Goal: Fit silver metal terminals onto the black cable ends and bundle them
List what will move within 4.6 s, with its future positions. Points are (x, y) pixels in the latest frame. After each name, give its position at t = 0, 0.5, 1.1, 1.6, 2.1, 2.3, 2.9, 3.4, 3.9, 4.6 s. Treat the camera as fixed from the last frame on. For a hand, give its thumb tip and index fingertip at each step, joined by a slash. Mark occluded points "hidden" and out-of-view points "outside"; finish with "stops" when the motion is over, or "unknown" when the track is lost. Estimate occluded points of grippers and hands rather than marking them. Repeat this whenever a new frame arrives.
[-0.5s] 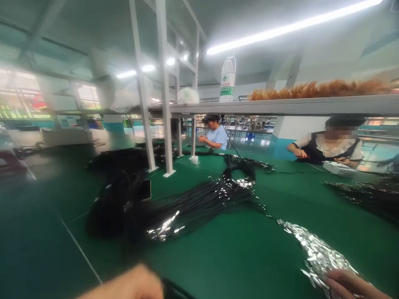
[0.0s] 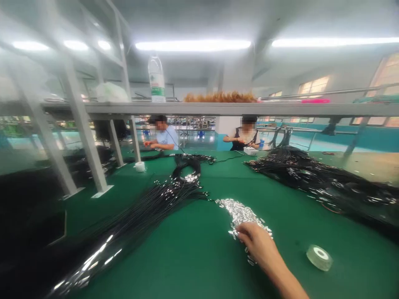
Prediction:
thin black cable: hidden (229, 209) hidden hidden (225, 238) (224, 227) (218, 226) (222, 233) (220, 231) (223, 240)
silver metal terminal: hidden hidden (243, 218) (233, 223) hidden hidden hidden hidden hidden hidden
silver metal terminal: hidden hidden hidden hidden hidden hidden hidden (230, 229) (231, 227) (224, 239)
right hand: (241, 233)/(236, 235) (238, 232)/(229, 234) (245, 216)/(241, 217) (237, 225)/(234, 226) (231, 245)/(227, 239) (237, 225)/(233, 221) (237, 233)/(232, 234) (231, 227)/(231, 232) (232, 226)/(232, 233) (228, 241)/(226, 240)

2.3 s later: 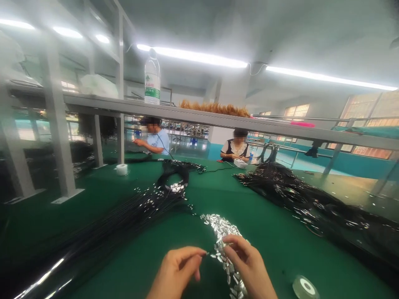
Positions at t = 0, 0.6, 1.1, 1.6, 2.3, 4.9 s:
thin black cable: (208, 253) (201, 252) (204, 261) (202, 258) (205, 270) hidden
silver metal terminal: hidden hidden (213, 256) (216, 253) (206, 269) hidden
left hand: (202, 256)/(207, 262) (197, 252)/(200, 258) (202, 260)/(205, 273) (199, 258)/(202, 271) (203, 295)/(213, 265) unknown
right hand: (222, 250)/(218, 244) (222, 259)/(215, 260) (215, 253)/(214, 260) (216, 252)/(216, 260) (211, 272)/(208, 270) (234, 240)/(232, 237)

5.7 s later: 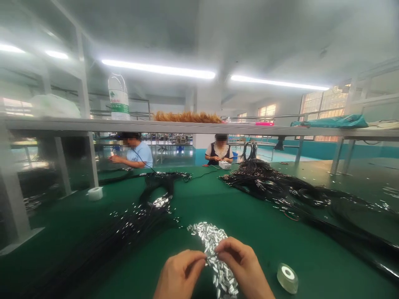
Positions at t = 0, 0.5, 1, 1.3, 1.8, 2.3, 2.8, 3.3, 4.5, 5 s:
thin black cable: (206, 257) (206, 259) (204, 260) (196, 265) (200, 266) (199, 265) (200, 269) (200, 272) outside hidden
silver metal terminal: hidden hidden hidden hidden (214, 251) (207, 255) (205, 262) (202, 276) outside hidden
left hand: (203, 259)/(210, 261) (201, 262)/(209, 266) (204, 264)/(213, 264) (194, 259)/(193, 280) (199, 265)/(203, 279) (199, 266)/(203, 281) (200, 269)/(204, 283) unknown
right hand: (218, 252)/(216, 255) (214, 258)/(213, 260) (213, 276)/(205, 264) (221, 284)/(211, 283) (214, 251)/(211, 252) (217, 251)/(211, 257) (208, 260)/(209, 260) (202, 281)/(206, 273) unknown

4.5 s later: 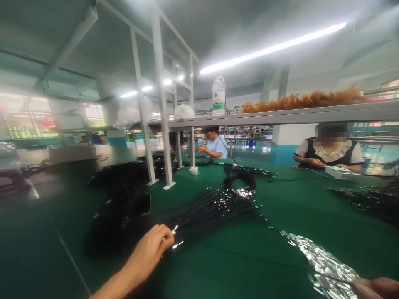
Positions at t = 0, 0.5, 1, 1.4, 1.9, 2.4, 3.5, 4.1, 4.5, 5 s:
thin black cable: hidden hidden hidden (308, 269) (309, 277) (304, 275) (308, 283) (312, 283) (314, 284) (313, 275)
silver metal terminal: hidden hidden hidden (353, 278) (348, 279) (348, 279) (329, 284) hidden hidden hidden
left hand: (174, 235)/(172, 246) (196, 249)/(193, 244) (262, 290)/outside (299, 268)/(309, 285) (303, 276)/(312, 286) (300, 274)/(309, 287) (300, 281)/(312, 298) (302, 275)/(311, 297) (308, 283)/(317, 296) (307, 275)/(309, 281)

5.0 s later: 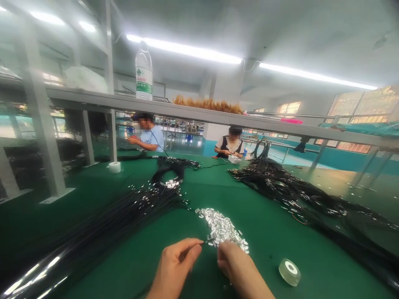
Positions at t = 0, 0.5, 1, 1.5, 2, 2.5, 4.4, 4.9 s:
thin black cable: (205, 242) (204, 245) (205, 249) (205, 255) (204, 253) (203, 256) hidden hidden
silver metal terminal: hidden (216, 246) (216, 247) (214, 250) (211, 251) (205, 257) hidden hidden
left hand: (201, 245)/(204, 247) (200, 249)/(204, 251) (201, 251)/(206, 255) (199, 254)/(206, 259) (199, 255)/(206, 257) (203, 294)/(212, 251) unknown
right hand: (226, 265)/(220, 265) (216, 249)/(215, 244) (214, 251)/(214, 246) (214, 249)/(214, 250) (213, 253)/(211, 253) (212, 255)/(206, 256) unknown

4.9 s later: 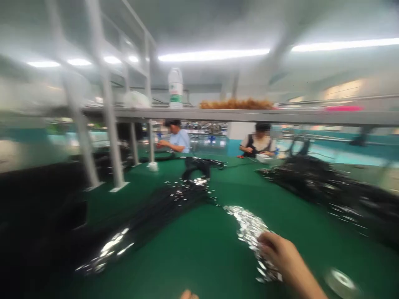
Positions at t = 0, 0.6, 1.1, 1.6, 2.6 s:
thin black cable: hidden (248, 241) (245, 240) (243, 247) (246, 235)
silver metal terminal: hidden (265, 231) (255, 235) hidden hidden
right hand: (263, 250)/(262, 251) (270, 231)/(262, 229) (258, 236)/(256, 234) (246, 256)/(245, 252) (255, 256)/(250, 254)

